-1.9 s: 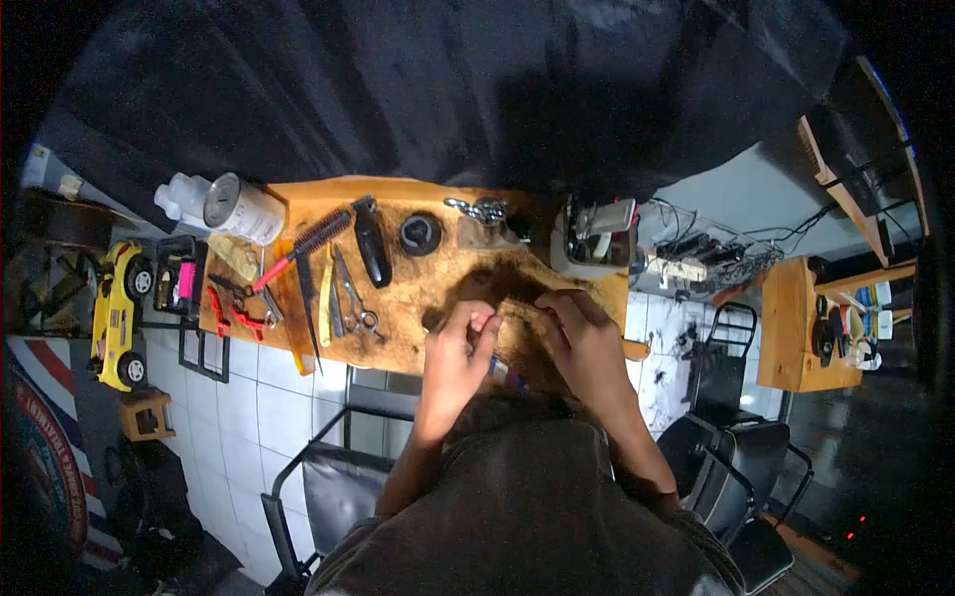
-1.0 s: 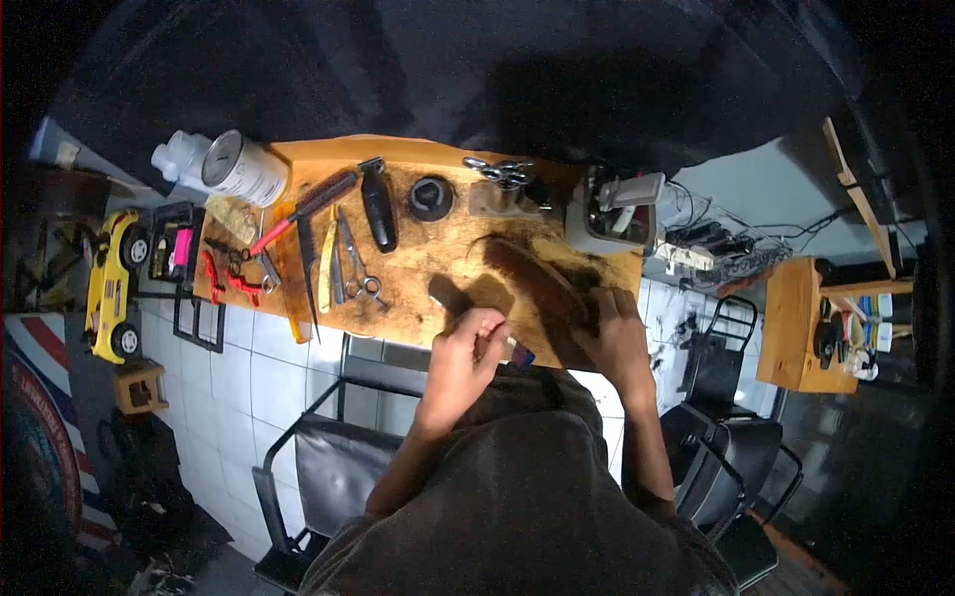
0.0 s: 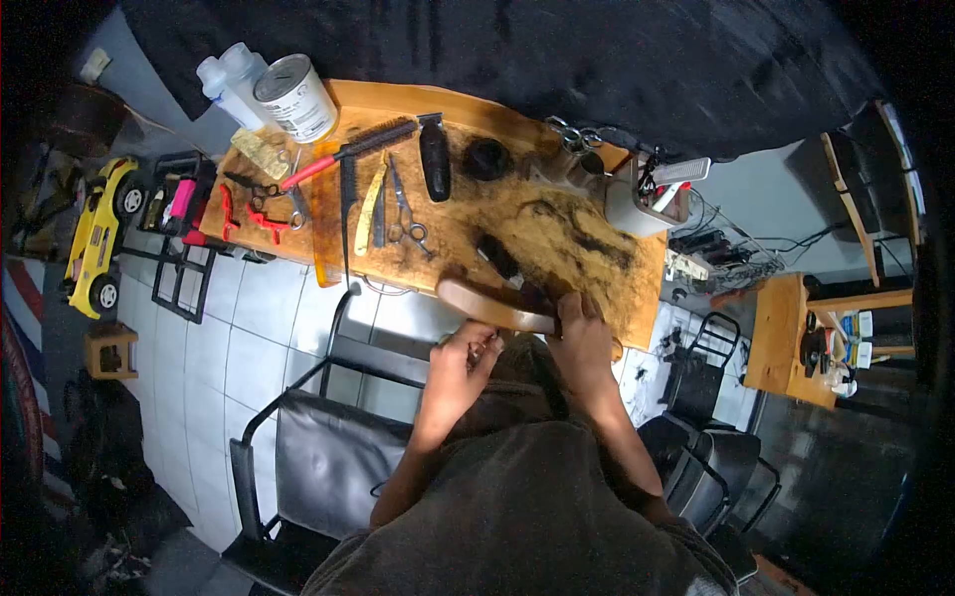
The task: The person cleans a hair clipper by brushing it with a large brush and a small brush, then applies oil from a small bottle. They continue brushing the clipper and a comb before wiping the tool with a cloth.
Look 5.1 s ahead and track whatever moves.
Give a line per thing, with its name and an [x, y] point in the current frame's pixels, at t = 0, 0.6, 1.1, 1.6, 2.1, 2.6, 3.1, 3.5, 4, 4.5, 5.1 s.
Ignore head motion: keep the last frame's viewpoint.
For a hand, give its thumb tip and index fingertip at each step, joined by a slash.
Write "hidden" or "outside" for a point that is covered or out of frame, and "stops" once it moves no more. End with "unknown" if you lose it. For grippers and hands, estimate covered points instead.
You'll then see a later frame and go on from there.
large wooden brush: [500, 307] [515, 296] [556, 293] [642, 239] [594, 311] [572, 253] [560, 219] [534, 240] [504, 273] [524, 286] [606, 241]
multicolored striped comb: [527, 289] [527, 289] [540, 289] [553, 290] [543, 331] [520, 333] [507, 329] [507, 333] [493, 362] [494, 376] [562, 343]
left hand: [497, 342]/[490, 335] [521, 347]/[515, 329] [529, 310]/[528, 294] [532, 278]/[543, 262] [530, 304]/[542, 293] [510, 305]/[507, 283] [500, 295]/[495, 269] [499, 304]/[504, 276] [478, 319]/[495, 303] [499, 329]/[509, 309] [572, 309]/[574, 279]
right hand: [551, 324]/[566, 307] [554, 334]/[569, 301] [583, 331]/[598, 290] [640, 308]/[642, 260] [624, 333]/[608, 292] [603, 294]/[597, 251] [587, 269]/[597, 231] [566, 284]/[576, 247] [534, 321]/[544, 281] [542, 337]/[552, 289] [607, 292]/[615, 239]

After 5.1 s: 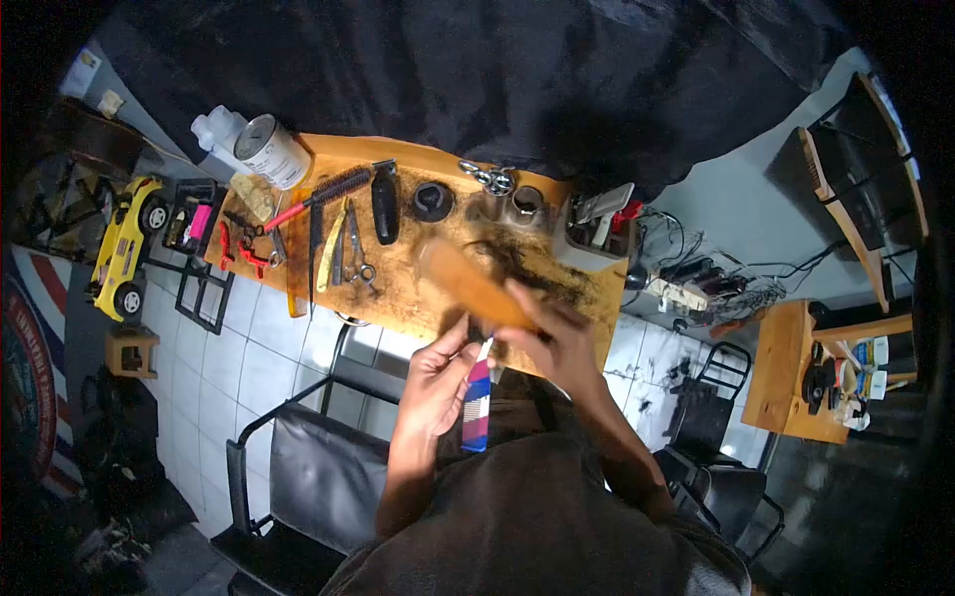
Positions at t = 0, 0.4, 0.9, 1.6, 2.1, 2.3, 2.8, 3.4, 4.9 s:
large wooden brush: [477, 289] [495, 322] [490, 271] [520, 276] [568, 256] [590, 255] [522, 342] [514, 327] [514, 281]
multicolored striped comb: [477, 381] [481, 374] [464, 356] [479, 399] [471, 361] [472, 334] [432, 333] [438, 327] [499, 304]
left hand: [474, 352]/[482, 321] [470, 340]/[472, 327] [469, 340]/[460, 312] [495, 389]/[512, 352] [456, 314]/[468, 293] [508, 359]/[502, 327] [497, 343]/[490, 327] [496, 342]/[483, 311] [518, 343]/[521, 321]
right hand: [504, 336]/[514, 283] [532, 367]/[529, 323] [528, 321]/[529, 281] [525, 359]/[515, 308] [523, 340]/[524, 317] [526, 323]/[527, 307] [569, 370]/[560, 325] [557, 362]/[552, 316] [550, 324]/[543, 281]

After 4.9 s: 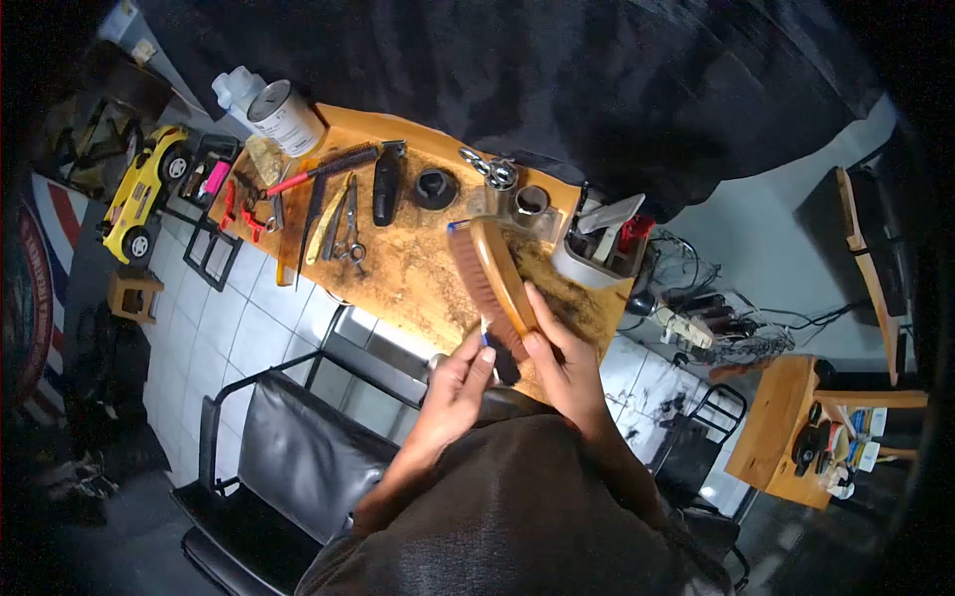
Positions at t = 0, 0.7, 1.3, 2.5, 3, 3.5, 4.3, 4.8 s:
large wooden brush: [497, 283] [486, 303] [517, 297] [460, 344] [476, 322] [491, 315] [451, 335] [428, 333]
multicolored striped comb: [479, 305] [448, 287] [473, 304] [468, 333] [457, 335] [459, 335] [404, 344] [386, 337]
left hand: [492, 352]/[500, 328] [455, 318]/[469, 296] [480, 343]/[488, 320] [455, 388]/[462, 361] [445, 364]/[448, 348] [456, 365]/[458, 348] [411, 376]/[406, 344] [389, 382]/[380, 345]
right hand: [528, 336]/[530, 288] [513, 365]/[517, 314] [529, 354]/[547, 303] [497, 388]/[502, 337] [511, 370]/[520, 323] [517, 366]/[530, 321] [484, 406]/[492, 356] [456, 394]/[468, 356]

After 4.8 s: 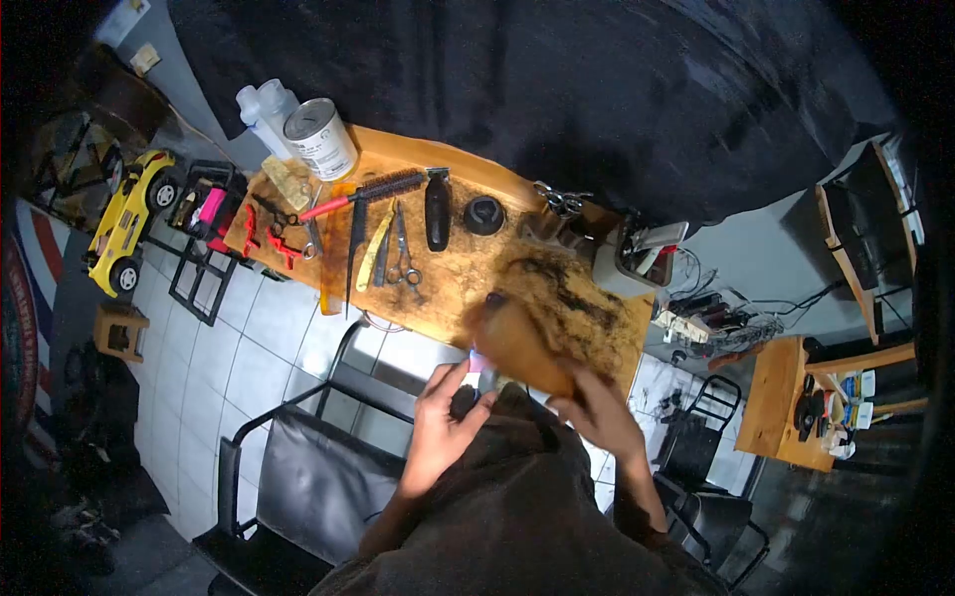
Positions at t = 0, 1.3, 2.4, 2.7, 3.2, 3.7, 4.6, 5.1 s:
large wooden brush: [519, 347] [567, 298] [503, 365] [578, 277] [587, 272] [523, 359] [538, 316] [528, 329]
multicolored striped comb: [480, 355] [498, 336] [516, 345] [510, 341] [534, 358] [521, 306] [532, 335] [515, 312]
left hand: [486, 396]/[475, 363] [479, 346]/[499, 320] [501, 357]/[508, 356] [508, 353]/[515, 352] [528, 363]/[541, 362] [513, 318]/[527, 301] [526, 325]/[539, 331] [503, 308]/[518, 300]
right hand: [552, 397]/[557, 363] [576, 363]/[593, 328] [544, 403]/[541, 361] [603, 335]/[604, 307] [604, 328]/[619, 299] [555, 401]/[552, 351] [559, 361]/[566, 322] [552, 374]/[563, 333]

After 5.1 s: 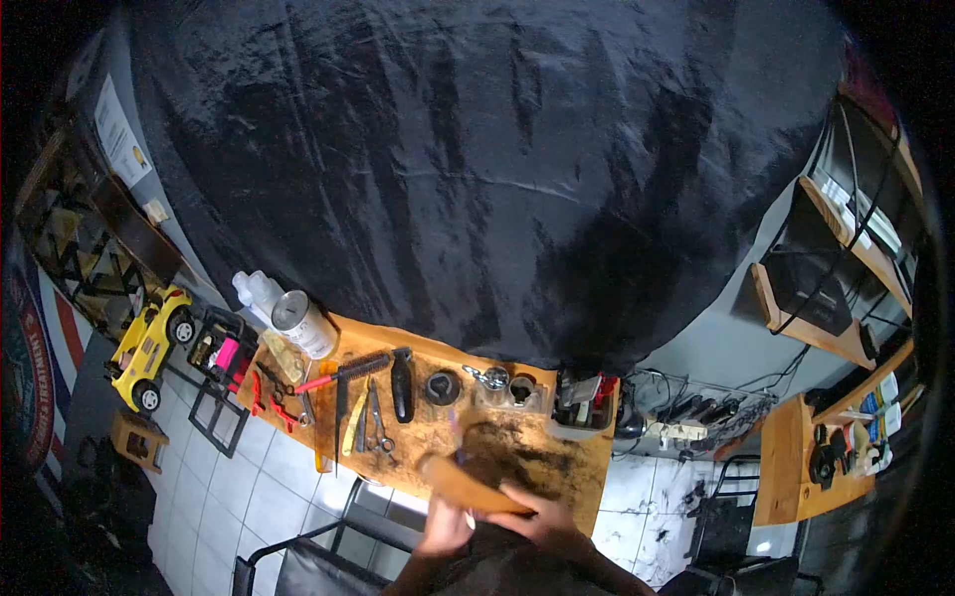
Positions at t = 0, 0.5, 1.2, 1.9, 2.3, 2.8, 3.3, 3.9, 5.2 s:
large wooden brush: [470, 487] [474, 486] [474, 489] [478, 463] [508, 429] [478, 453] [471, 481] [482, 457] [498, 425]
multicolored striped comb: [463, 472] [407, 449] [432, 459] [449, 445] [452, 458] [449, 429] [436, 431] [489, 439] [475, 480]
left hand: [450, 470]/[466, 462] [405, 448]/[406, 441] [437, 452]/[447, 447] [446, 483]/[473, 459] [470, 469]/[462, 450] [467, 463]/[481, 451] [438, 459]/[452, 444] [475, 478]/[482, 455] [473, 502]/[487, 498]
right hand: [491, 522]/[505, 486] [502, 527]/[501, 492] [495, 526]/[496, 486] [497, 510]/[501, 469] [520, 482]/[531, 443] [504, 497]/[508, 457] [500, 518]/[499, 483] [502, 499]/[508, 460] [519, 471]/[527, 431]

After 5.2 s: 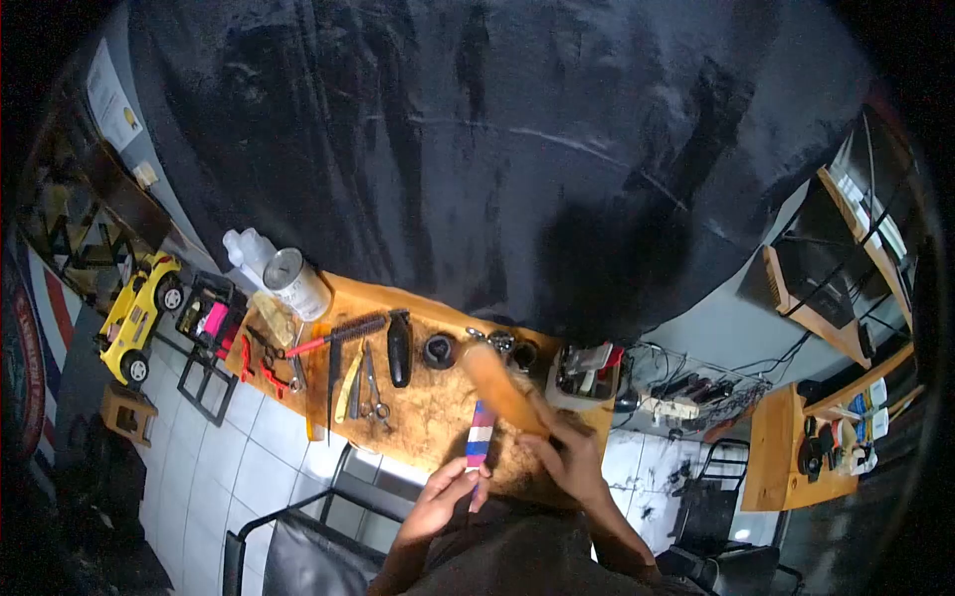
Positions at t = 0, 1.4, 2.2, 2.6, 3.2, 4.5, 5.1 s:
large wooden brush: [504, 392] [516, 396] [540, 380] [542, 392] [520, 382] [500, 393] [481, 415]
multicolored striped comb: [477, 450] [474, 463] [485, 447] [494, 481] [439, 437] [450, 468] [430, 455]
left hand: [475, 474]/[490, 469] [472, 454]/[480, 427] [483, 471]/[489, 451] [483, 497]/[490, 486] [441, 443]/[435, 424] [485, 465]/[491, 449] [469, 449]/[479, 457]
right hand: [525, 441]/[535, 399] [534, 447]/[545, 407] [554, 430]/[569, 393] [525, 461]/[538, 426] [526, 442]/[545, 409] [515, 458]/[521, 415] [499, 478]/[498, 431]

